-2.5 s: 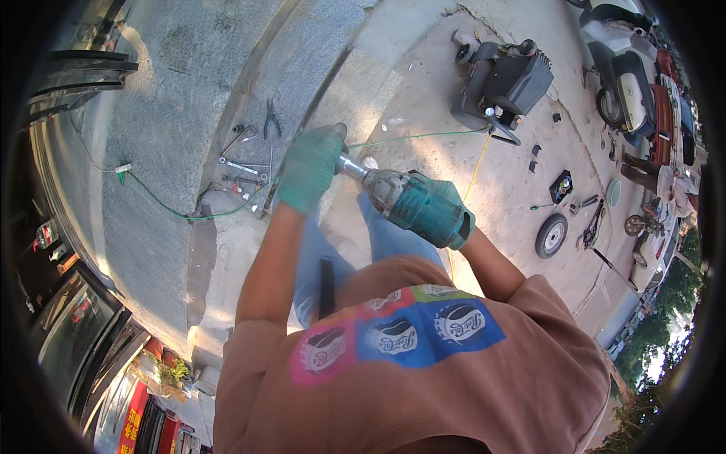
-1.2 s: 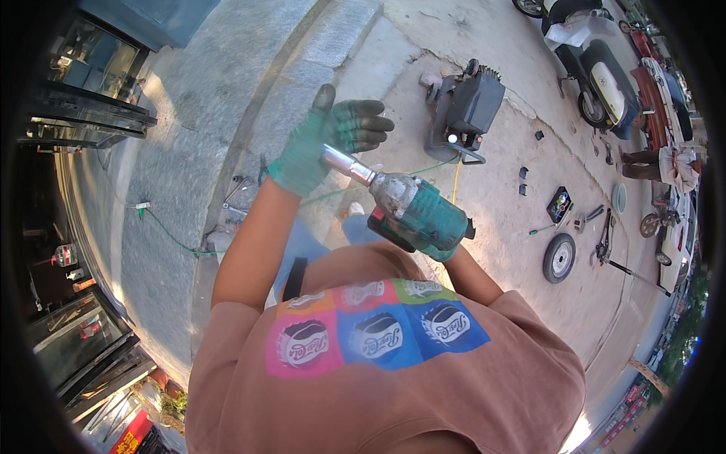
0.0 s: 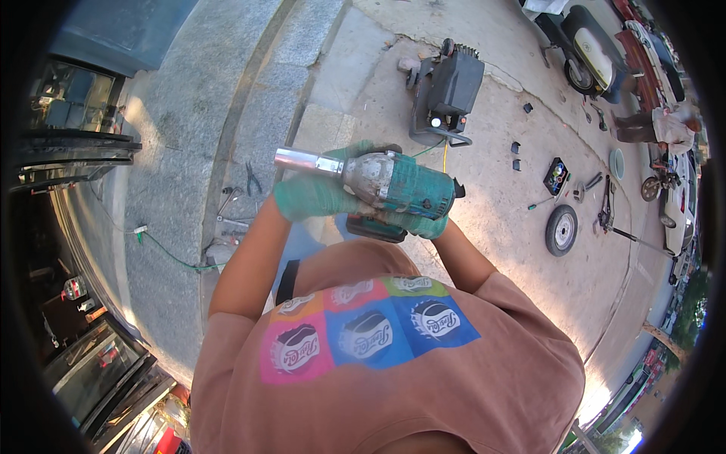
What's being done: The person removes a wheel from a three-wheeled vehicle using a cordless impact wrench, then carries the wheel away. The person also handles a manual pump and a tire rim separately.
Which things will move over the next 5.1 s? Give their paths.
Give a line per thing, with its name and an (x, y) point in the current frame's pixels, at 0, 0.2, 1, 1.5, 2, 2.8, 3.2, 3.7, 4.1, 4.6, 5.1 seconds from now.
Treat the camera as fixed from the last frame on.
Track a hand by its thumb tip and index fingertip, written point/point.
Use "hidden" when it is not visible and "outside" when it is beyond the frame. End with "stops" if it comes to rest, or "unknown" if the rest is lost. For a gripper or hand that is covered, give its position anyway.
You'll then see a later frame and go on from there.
teal cordless impact wrench: (391, 185) (398, 195) (426, 289) (453, 357) (496, 376) (543, 375) (569, 361) (579, 360) (584, 368) (602, 353) (609, 359)
left hand: (377, 220)/(390, 148) (389, 220)/(404, 158) (351, 283)/(387, 221) (499, 303)/(499, 307) (566, 354)/(547, 354) (591, 351)/(574, 357) (612, 339)/(598, 346) (613, 341)/(601, 345) (615, 351)/(604, 354) (630, 335)/(621, 341) (638, 345)/(627, 354)
right hand: (372, 215)/(367, 185) (377, 223)/(368, 192) (395, 288)/(396, 268) (435, 346)/(439, 337) (491, 368)/(498, 360) (549, 365)/(550, 361) (576, 349)/(575, 347) (581, 353)/(585, 349) (587, 360)/(590, 357) (604, 347)/(607, 341) (611, 353)/(614, 352)

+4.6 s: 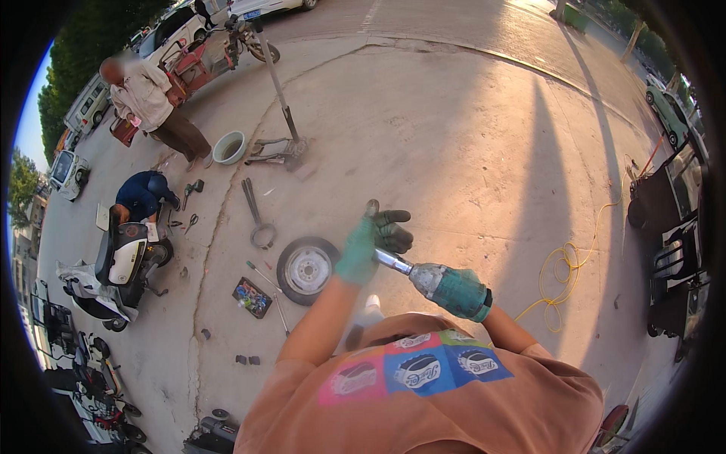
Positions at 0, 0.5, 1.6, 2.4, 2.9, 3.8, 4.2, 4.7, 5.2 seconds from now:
teal cordless impact wrench: (445, 287) (481, 162) (521, 74) (568, 64) (595, 73) (621, 86) (627, 88) (634, 91) (650, 102)
left hand: (374, 200)/(405, 218) (424, 66)/(458, 90) (506, 29)/(516, 38) (569, 47)/(572, 50) (601, 55)/(602, 66) (627, 73)/(628, 81) (632, 75)/(633, 82) (641, 80)/(641, 86) (649, 94)/(651, 101)
right hand: (426, 289)/(411, 278) (464, 164)/(461, 151) (514, 71)/(512, 68) (564, 61)/(564, 60) (590, 69)/(591, 69) (618, 84)/(618, 84) (627, 87)/(626, 88) (634, 92)/(634, 90) (646, 98)/(648, 100)

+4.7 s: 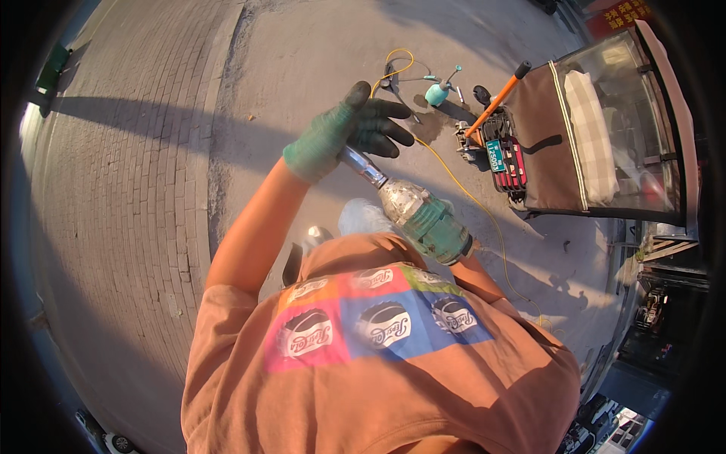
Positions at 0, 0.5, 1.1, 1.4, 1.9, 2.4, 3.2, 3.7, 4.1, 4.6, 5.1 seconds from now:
teal cordless impact wrench: (421, 219) (403, 20) outside outside outside outside (520, 5) (518, 5) (511, 25) (494, 76) (490, 97)
left hand: (363, 78)/(402, 112) outside outside outside outside outside (556, 19)/(554, 18) (540, 31)/(536, 33) (527, 48)/(522, 49) (503, 91)/(499, 92) (497, 110)/(497, 111)
right hand: (409, 196)/(392, 189) (381, 31)/(378, 20) outside outside outside outside (520, 6)/(527, 10) (519, 8)/(525, 12) (515, 27)/(521, 31) (497, 75)/(497, 79) (496, 97)/(495, 100)

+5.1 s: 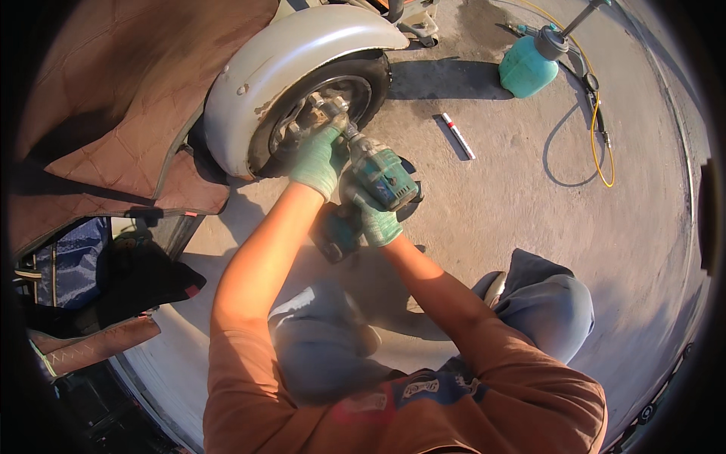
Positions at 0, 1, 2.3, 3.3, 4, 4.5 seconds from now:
teal cordless impact wrench: (378, 174) (380, 164) (364, 170) (404, 205) (409, 222) (355, 189)
left hand: (340, 117)/(337, 118) (319, 121)/(333, 123) (270, 133)/(211, 111) (337, 163)/(334, 155) (377, 164)/(382, 166) (307, 133)/(315, 133)
right hand: (349, 188)/(348, 180) (356, 182)/(355, 168) (333, 175)/(332, 189) (373, 213)/(373, 206) (381, 237)/(386, 235) (325, 206)/(326, 202)

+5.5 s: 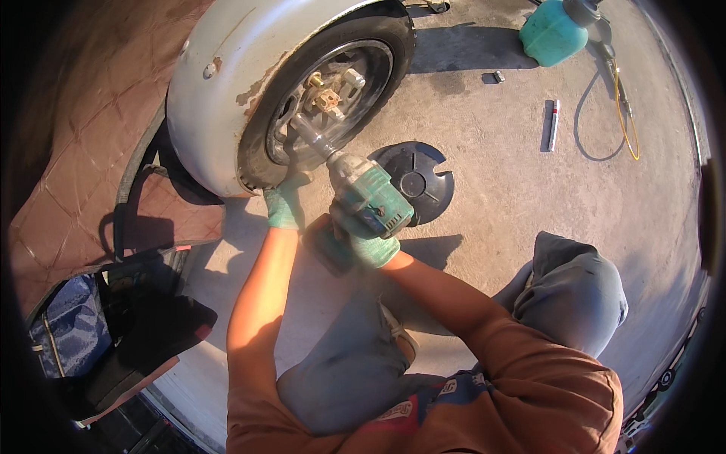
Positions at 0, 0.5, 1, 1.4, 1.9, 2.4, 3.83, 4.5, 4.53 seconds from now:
teal cordless impact wrench: (366, 194) (365, 198) (372, 195) (431, 223) (442, 201) (412, 161) (414, 152) stops
left hand: (305, 176)/(289, 150) (306, 188)/(294, 167) (304, 167)/(310, 161) (402, 152)/(411, 153) (408, 129)/(421, 134) (359, 98)/(362, 104) (289, 176)/(277, 174) (290, 173)/(271, 168) (290, 172)/(271, 167)
right hand: (336, 209)/(334, 206) (335, 212)/(335, 213) (347, 210)/(346, 214) (402, 233)/(405, 231) (409, 213)/(408, 209) (373, 181)/(370, 180) (377, 168)/(376, 176) stops

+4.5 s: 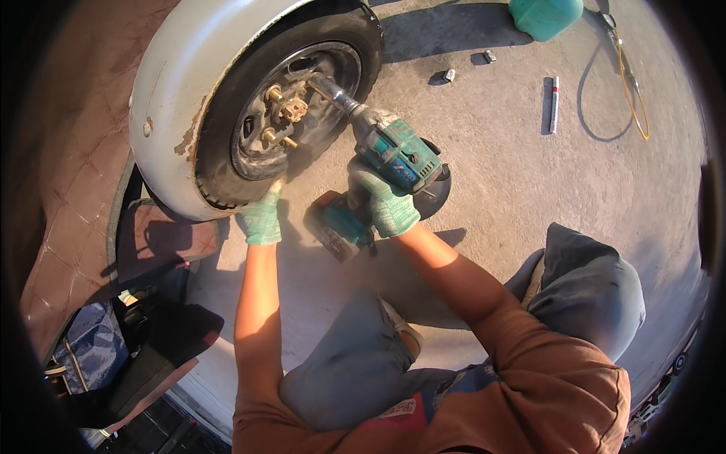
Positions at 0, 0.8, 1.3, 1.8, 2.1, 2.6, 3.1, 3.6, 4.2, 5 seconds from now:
teal cordless impact wrench: (394, 151) (432, 166) (402, 155) (392, 149) (395, 149) (392, 149) (432, 175) (441, 196) (383, 180) (376, 177)
left hand: (278, 177)/(262, 173) (279, 171)/(266, 166) (282, 167)/(270, 164) (286, 171)/(272, 168) (287, 171)/(269, 165) (283, 170)/(268, 165) (287, 171)/(276, 168) (423, 138)/(425, 145) (330, 129)/(334, 130) (272, 185)/(259, 174)
right hand: (356, 172)/(358, 182) (393, 180)/(390, 188) (366, 179)/(354, 167) (353, 168)/(346, 163) (356, 166)/(353, 181) (353, 165)/(353, 169) (391, 187)/(387, 179) (407, 212)/(410, 209) (354, 200)/(354, 201) (341, 196)/(340, 181)

